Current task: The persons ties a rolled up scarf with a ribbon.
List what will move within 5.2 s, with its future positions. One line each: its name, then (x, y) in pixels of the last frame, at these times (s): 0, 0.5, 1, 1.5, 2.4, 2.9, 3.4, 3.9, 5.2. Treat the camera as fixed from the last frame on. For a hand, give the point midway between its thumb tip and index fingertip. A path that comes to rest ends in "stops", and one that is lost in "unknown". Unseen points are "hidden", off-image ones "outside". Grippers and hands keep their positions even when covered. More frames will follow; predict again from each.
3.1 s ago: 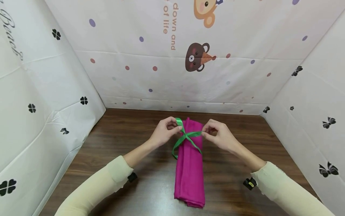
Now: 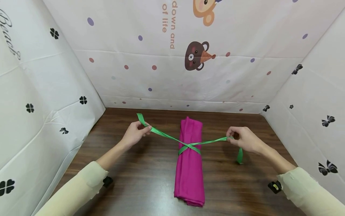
rolled magenta scarf: (190, 164) (190, 164) (188, 163) (186, 162) (182, 158) stops
left hand: (151, 128) (144, 132) (141, 135) (138, 137) (134, 140) (137, 135) (139, 135) (142, 137) (136, 132)
right hand: (230, 140) (233, 142) (236, 144) (238, 145) (240, 145) (242, 141) (244, 136) (241, 143) (250, 148)

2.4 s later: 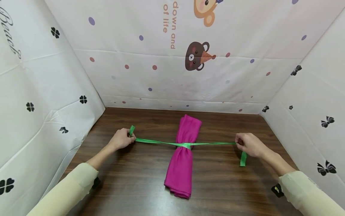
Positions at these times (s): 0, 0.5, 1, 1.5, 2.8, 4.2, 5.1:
left hand: (134, 139) (137, 135) (139, 135) (142, 137) (136, 132) (140, 136) (139, 134)
right hand: (239, 145) (242, 141) (244, 136) (240, 143) (250, 148) stops

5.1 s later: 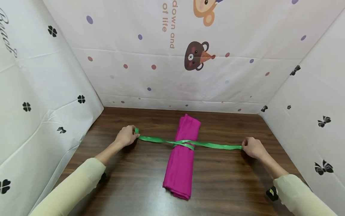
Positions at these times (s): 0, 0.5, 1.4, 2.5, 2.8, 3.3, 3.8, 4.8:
left hand: (138, 134) (140, 123) (142, 125) (152, 120) (156, 116) (162, 118) (168, 118) (180, 116)
right hand: (247, 148) (245, 139) (233, 132) (223, 126) (219, 125) (214, 124) (209, 124) (202, 122)

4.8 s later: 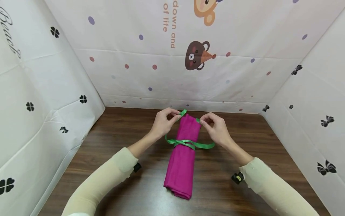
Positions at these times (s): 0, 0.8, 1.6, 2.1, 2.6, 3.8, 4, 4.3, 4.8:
left hand: (181, 116) (187, 116) (191, 120) (191, 119) (190, 117) (188, 117) stops
right hand: (202, 121) (196, 118) (192, 118) (193, 117) stops

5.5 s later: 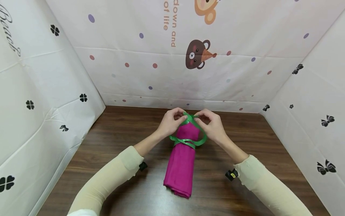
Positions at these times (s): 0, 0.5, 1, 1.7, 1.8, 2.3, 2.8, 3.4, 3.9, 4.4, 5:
left hand: (188, 116) (188, 116) (188, 116) (189, 117) (189, 117) (189, 117) (189, 117) (187, 119) (183, 119) (180, 118) (175, 116)
right hand: (197, 118) (193, 122) (192, 123) (193, 122) (193, 121) (192, 122) (193, 121) (194, 119) (200, 116) (203, 116) (205, 119)

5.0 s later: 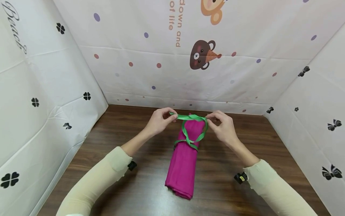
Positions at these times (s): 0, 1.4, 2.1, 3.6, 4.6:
green satin ribbon: (189, 140) (189, 137) (190, 135) (190, 134) (189, 132)
left hand: (178, 117) (171, 117) (167, 116) (158, 117) (153, 119)
right hand: (208, 120) (215, 122) (219, 122) (223, 124) (226, 126)

